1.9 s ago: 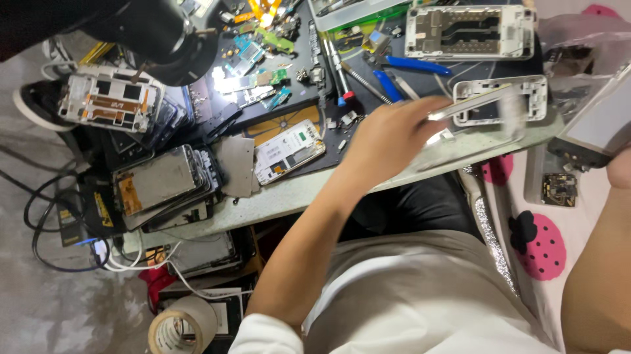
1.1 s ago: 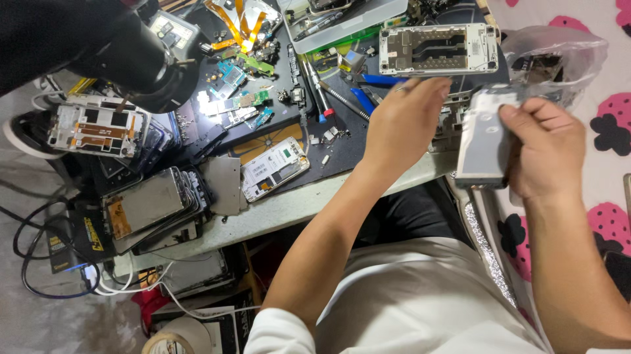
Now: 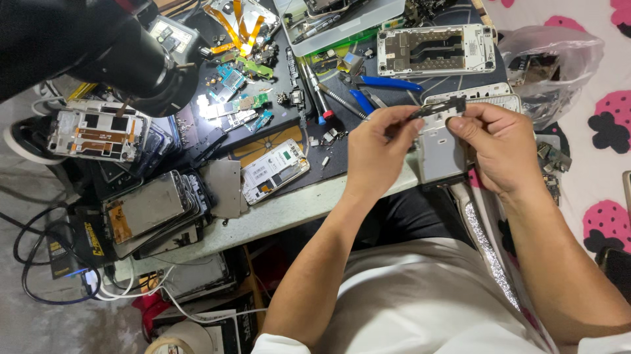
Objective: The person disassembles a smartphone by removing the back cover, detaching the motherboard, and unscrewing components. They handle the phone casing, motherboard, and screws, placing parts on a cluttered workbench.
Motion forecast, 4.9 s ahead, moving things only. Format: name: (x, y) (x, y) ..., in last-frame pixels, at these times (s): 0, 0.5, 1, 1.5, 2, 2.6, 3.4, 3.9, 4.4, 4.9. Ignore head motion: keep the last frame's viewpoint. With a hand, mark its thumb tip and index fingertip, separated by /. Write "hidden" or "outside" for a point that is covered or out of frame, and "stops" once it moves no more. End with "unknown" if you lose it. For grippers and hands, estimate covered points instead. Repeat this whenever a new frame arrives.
green phone motherboard with metal plate: (443, 141) (368, 156) (368, 172) (367, 171) (365, 166) (369, 166) (368, 166) (371, 152) (367, 146) (375, 142)
white plastic phone mid-frame: (485, 100) (469, 117) (466, 116) (434, 128) stops
left hand: (419, 121)/(415, 108) (328, 141)/(329, 129) (332, 155)/(331, 142) (331, 153)/(331, 139) (333, 155)/(326, 132) (340, 160)/(325, 132) (334, 165)/(326, 132) (355, 170)/(339, 142) (348, 163)/(334, 133) (354, 159)/(341, 140)
right hand: (454, 121)/(452, 114) (476, 156)/(482, 108) (476, 143)/(483, 89) (387, 190)/(391, 145) (375, 173)/(349, 144) (394, 157)/(358, 149) (391, 159)/(375, 150) (381, 158)/(377, 137) (377, 155)/(375, 140) (380, 151)/(377, 134)

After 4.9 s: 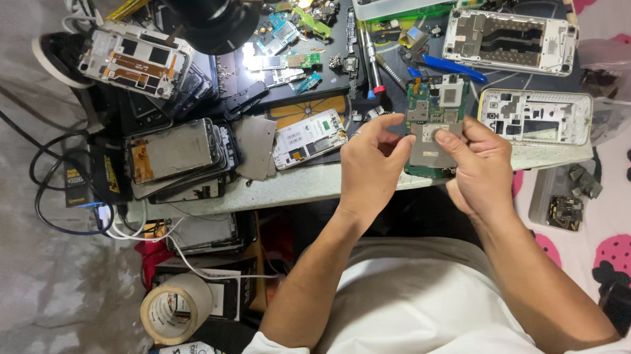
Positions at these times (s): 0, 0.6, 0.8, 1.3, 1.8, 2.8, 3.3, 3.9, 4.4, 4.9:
green phone motherboard with metal plate: (435, 125) (440, 118) (440, 117) (440, 116) (446, 117) (343, 121) stops
red-capped screwdriver: (372, 59) (372, 59) (372, 59) (372, 59) (372, 59) (368, 56) (375, 47) (422, 94) (405, 102) (442, 130)
left hand: (412, 138)/(401, 117) (422, 187)/(429, 139) (419, 178)/(428, 135) (427, 174)/(427, 158) (431, 174)/(405, 146) (350, 134)/(338, 107) (353, 133)/(339, 109) (353, 135)/(342, 113) (353, 134)/(344, 111) (353, 132)/(341, 107)
right hand: (439, 136)/(438, 117) (444, 123)/(442, 115) (444, 124)/(443, 115) (445, 121)/(442, 110) (454, 126)/(450, 108) (384, 96)/(379, 81) (390, 67)/(384, 60) (451, 75)/(434, 73) (398, 101)/(409, 87) (425, 134)/(449, 114)

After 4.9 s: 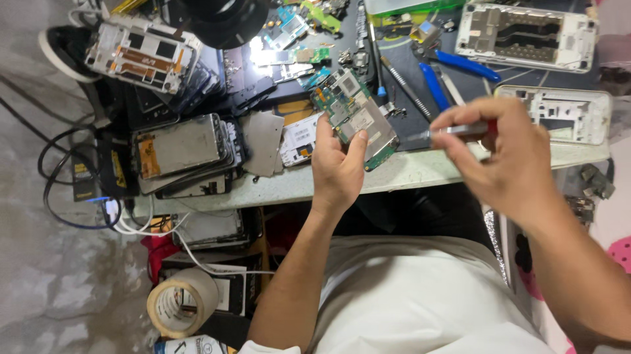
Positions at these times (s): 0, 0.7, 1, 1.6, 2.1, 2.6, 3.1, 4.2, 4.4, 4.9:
red-capped screwdriver: (456, 131) (431, 152) (431, 153) (406, 153) (416, 154) (418, 154) (456, 141) (388, 159) (392, 165) (417, 120)
left hand: (364, 131)/(352, 106) (367, 134)/(349, 110) (367, 134)/(350, 111) (365, 139)/(348, 117) (366, 139)/(348, 116) (365, 139)/(347, 117) (368, 137)/(352, 110) stops
right hand: (439, 134)/(465, 115) (419, 156)/(439, 140) (417, 156)/(438, 141) (410, 160)/(419, 146) (407, 165)/(417, 143) (409, 162)/(420, 139) (447, 144)/(469, 131) (385, 163)/(391, 152) (385, 168)/(392, 156) (417, 120)/(409, 113)

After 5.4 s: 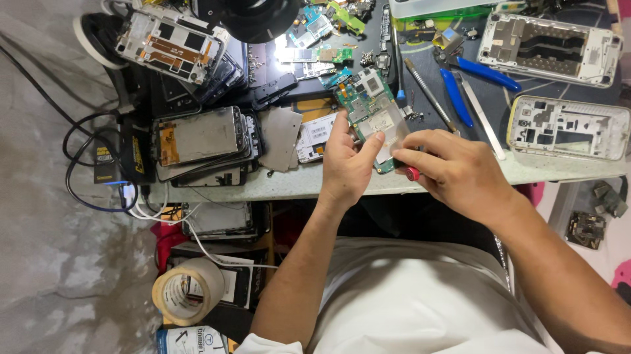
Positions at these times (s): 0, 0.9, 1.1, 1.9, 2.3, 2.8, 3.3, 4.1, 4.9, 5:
green phone motherboard with metal plate: (374, 118) (386, 127) (384, 126) (381, 133) (371, 126) (372, 150) (349, 136) (424, 163) stops
red-capped screwdriver: (411, 172) (410, 181) (407, 179) (412, 185) (425, 182) (430, 180) (560, 116) (457, 141) (467, 150) (467, 151)
black phone speaker module: (404, 157) hidden hidden (400, 178) (408, 172) (410, 169) (538, 96) (544, 106) stops
left hand: (381, 135)/(373, 109) (389, 144)/(382, 113) (387, 144)/(381, 113) (379, 132)/(347, 87) (360, 129)/(337, 87) (363, 143)/(356, 103) (349, 140)/(379, 111) (410, 160)/(398, 110) (417, 162)/(399, 108) (417, 162)/(403, 111)
right hand: (411, 172)/(396, 152) (416, 189)/(403, 164) (414, 185)/(406, 166) (409, 196)/(400, 170) (415, 185)/(414, 166) (425, 185)/(428, 172) (545, 114)/(558, 113) (439, 149)/(426, 135) (439, 159)/(440, 145) (436, 164)/(444, 141)

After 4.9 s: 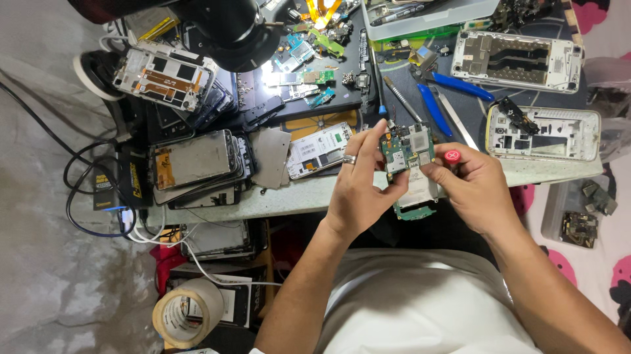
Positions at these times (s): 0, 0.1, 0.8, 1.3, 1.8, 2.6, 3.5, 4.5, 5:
green phone motherboard with metal plate: (411, 169) (412, 170) (406, 174) (404, 176) (405, 177) (405, 177) (390, 173) stops
red-capped screwdriver: (452, 158) (450, 159) (430, 159) (412, 175) (416, 173) (410, 159) (417, 161) (403, 170) (435, 145)
left hand: (402, 173)/(380, 123) (403, 173)/(384, 125) (405, 177)/(378, 124) (404, 178)/(380, 125) (406, 178)/(379, 122) (407, 173)/(389, 126) (393, 163)/(379, 118) (390, 166)/(374, 111) (392, 163)/(372, 111)
right hand: (425, 169)/(426, 154) (422, 174)/(428, 151) (413, 156)/(418, 141) (411, 164)/(409, 144) (403, 152)/(409, 141) (408, 145)/(408, 134) (401, 140)/(406, 132) (401, 143)/(401, 131) (410, 124)/(412, 122)

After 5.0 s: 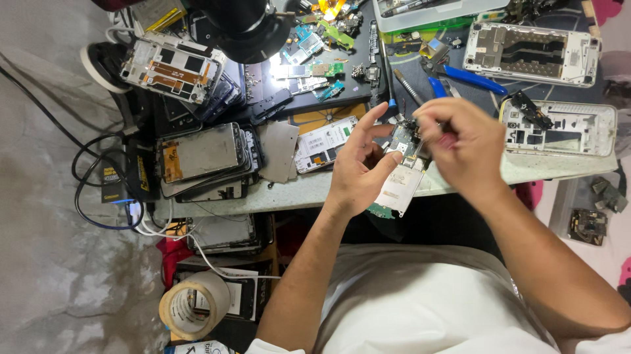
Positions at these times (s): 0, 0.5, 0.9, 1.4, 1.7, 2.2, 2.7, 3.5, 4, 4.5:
green phone motherboard with metal plate: (401, 170) (408, 170) (410, 173) (409, 176) (412, 172) (408, 180) (409, 181) (414, 167) stops
red-capped screwdriver: (446, 141) (460, 102) (333, 22) (320, 17) (347, 4) (417, 81) (392, 81) (507, 132) (495, 139) (470, 152)
left hand: (401, 159)/(382, 106) (404, 161)/(393, 113) (408, 161)/(403, 119) (414, 162)/(407, 121) (409, 158)/(405, 121) (406, 168)/(413, 133) (408, 169)/(414, 136) (406, 159)/(402, 118) (403, 157)/(398, 119) (401, 156)/(395, 116)
right hand: (421, 119)/(423, 117) (420, 108)/(417, 104) (316, 41)/(323, 41) (309, 25)/(318, 22) (357, 8)/(356, 20) (418, 102)/(414, 74) (400, 92)/(388, 81) (530, 92)/(489, 128) (489, 134)/(489, 137) (454, 157)/(497, 129)

